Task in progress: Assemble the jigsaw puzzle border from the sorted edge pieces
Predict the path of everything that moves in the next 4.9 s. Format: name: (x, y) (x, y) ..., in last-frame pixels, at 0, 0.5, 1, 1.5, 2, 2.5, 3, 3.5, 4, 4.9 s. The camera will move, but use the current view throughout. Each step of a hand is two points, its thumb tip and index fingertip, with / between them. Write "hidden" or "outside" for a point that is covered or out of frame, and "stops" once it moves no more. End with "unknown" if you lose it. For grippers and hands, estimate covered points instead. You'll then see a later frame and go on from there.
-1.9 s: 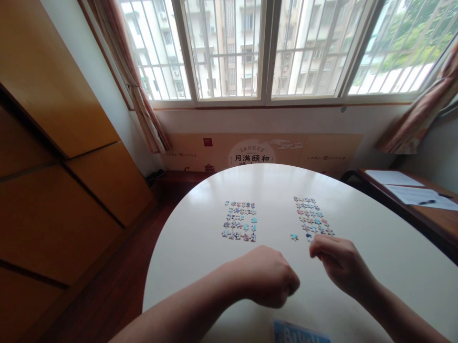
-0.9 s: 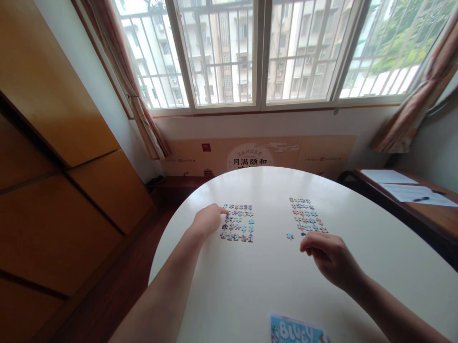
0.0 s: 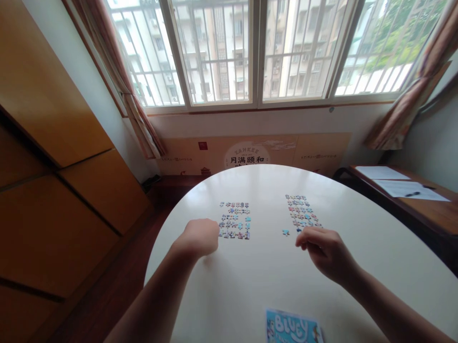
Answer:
small light blue patterned puzzle piece: (218, 229) (213, 243) (246, 247) (279, 251) (283, 242) (286, 235) (287, 234) (287, 233) (287, 234) hidden
left hand: (210, 245)/(211, 246) (204, 239)/(204, 243) (212, 251)/(212, 251) (272, 249)/(274, 254) (273, 242)/(271, 250) (280, 234)/(280, 237) (279, 238)/(278, 244) (283, 239)/(280, 242) (285, 241)/(282, 242) (290, 245)/(287, 231)
right hand: (315, 244)/(302, 251) (314, 242)/(302, 248) (312, 237)/(301, 243) (306, 232)/(289, 231) (295, 232)/(285, 232) (297, 231)/(285, 226) (290, 229)/(285, 230) (290, 229)/(286, 232) (290, 233)/(285, 232) (308, 224)/(301, 222)

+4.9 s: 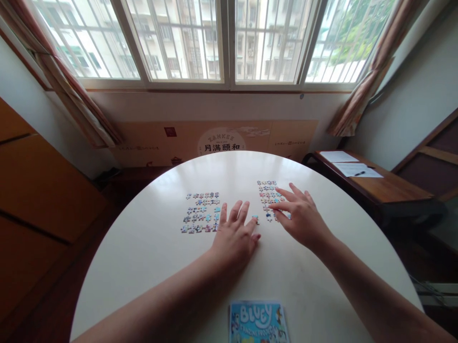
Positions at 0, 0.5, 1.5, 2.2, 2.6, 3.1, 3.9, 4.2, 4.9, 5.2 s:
small multicolored puzzle piece: (217, 202) (217, 202) (217, 202) (217, 201) (233, 208) (247, 231) stops
left hand: (259, 234)/(257, 220) (266, 237)/(261, 220) (264, 238)/(262, 220) (214, 203)/(216, 197) (229, 215)/(233, 210) (247, 237)/(250, 226) (247, 237)/(248, 235) (244, 235)/(245, 230) (245, 234)/(241, 232) (244, 233)/(244, 229)
right hand: (276, 210)/(270, 209) (274, 219)/(265, 218) (277, 219)/(265, 217) (276, 221)/(262, 219) (277, 220)/(262, 218) (272, 220)/(263, 218) (274, 221)/(262, 221) stops

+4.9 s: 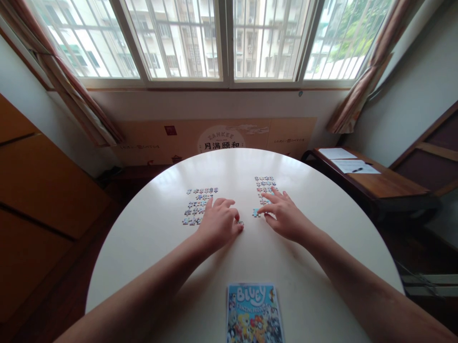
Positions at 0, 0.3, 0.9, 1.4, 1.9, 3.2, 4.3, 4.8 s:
small multicolored puzzle piece: (240, 223) (243, 223) (257, 219) (258, 218) (257, 218) hidden (254, 223) (254, 223)
left hand: (242, 226)/(238, 224) (241, 225)/(241, 222) (253, 220)/(255, 218) (255, 220)/(259, 222) (251, 220)/(255, 218) (256, 226)/(259, 214) (253, 241)/(246, 244) (200, 197)/(196, 208)
right hand: (269, 215)/(258, 216) (267, 215)/(258, 216) (266, 215)/(257, 216) (265, 215)/(257, 216) (264, 216)/(257, 217) (261, 217)/(257, 214) (262, 215)/(269, 221) (272, 206)/(282, 228)

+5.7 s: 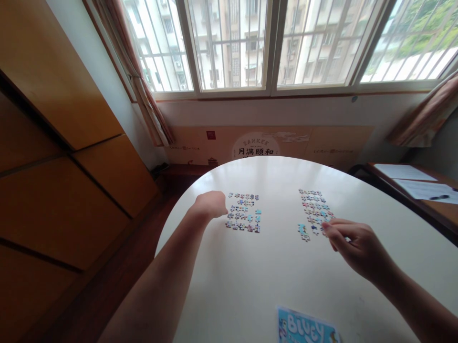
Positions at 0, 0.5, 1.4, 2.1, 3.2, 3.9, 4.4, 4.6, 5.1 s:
small dark multicolored puzzle piece: (237, 216) (237, 216) (237, 216) hidden (232, 212) (300, 252) (302, 245) (303, 247) (306, 241)
small dark blue puzzle piece: (230, 216) (230, 215) hidden hidden hidden (222, 210) stops
left hand: (226, 213)/(221, 211) (232, 214)/(224, 211) (227, 213)/(225, 210) (230, 216)/(229, 212) (226, 217)/(227, 217) (293, 257)/(294, 256) (299, 249)/(300, 242) (303, 248)/(300, 240) (300, 242)/(298, 235)
right hand: (324, 228)/(341, 252) (322, 229)/(340, 253) (322, 229)/(338, 252) (320, 229)/(334, 253) (318, 232)/(332, 254) (315, 232)/(323, 248) (316, 247)/(310, 248) (314, 253)/(308, 252) (320, 247)/(313, 249)

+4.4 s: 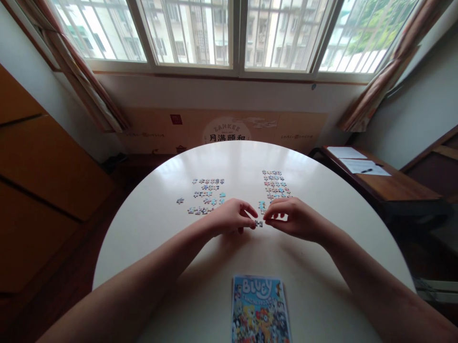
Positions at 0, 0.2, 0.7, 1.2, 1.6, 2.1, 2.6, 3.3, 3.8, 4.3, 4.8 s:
small dark multicolored puzzle piece: (259, 224) (260, 225) (263, 219) (266, 219) (265, 217) (264, 216) stops
left hand: (255, 228)/(258, 221) (259, 227)/(258, 220) (257, 221)/(257, 215) (255, 215)/(262, 208) (257, 217)/(263, 213) (257, 216)/(263, 213) (255, 217)/(264, 212) (251, 217)/(262, 213) (248, 217)/(262, 213) (251, 216)/(256, 218) (251, 218)/(253, 222)
right hand: (269, 224)/(265, 225) (268, 229)/(263, 229) (273, 222)/(268, 226) (274, 219)/(269, 221) (271, 217)/(266, 219) (268, 218)/(265, 221) (269, 217)/(264, 220) (275, 213)/(272, 214) (272, 216)/(267, 219) stops

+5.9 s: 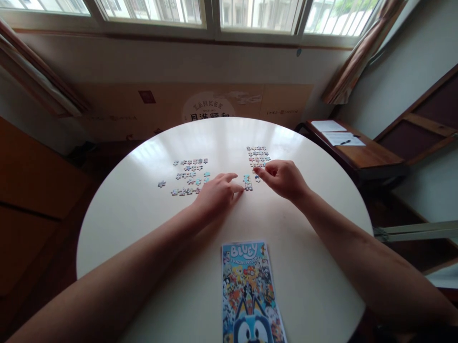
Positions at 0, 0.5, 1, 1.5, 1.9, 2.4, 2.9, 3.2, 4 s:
small dark blue puzzle piece: (162, 184) (162, 184) (162, 184) (162, 184) (157, 187) (159, 185) (182, 163) (234, 183) (240, 189)
left hand: (238, 192)/(241, 196) (232, 190)/(241, 190) (152, 175)/(151, 177) (151, 184)/(154, 182) (155, 192)/(152, 191) (159, 192)/(156, 188) (185, 170)/(177, 168) (237, 190)/(230, 184) (242, 184)/(235, 181)
right hand: (255, 170)/(275, 183) (255, 171)/(274, 184) (256, 171)/(269, 185) (255, 171)/(269, 185) (256, 171)/(268, 185) (256, 170)/(269, 184) (253, 173)/(265, 186) (248, 181)/(250, 187) (244, 199)/(247, 200)

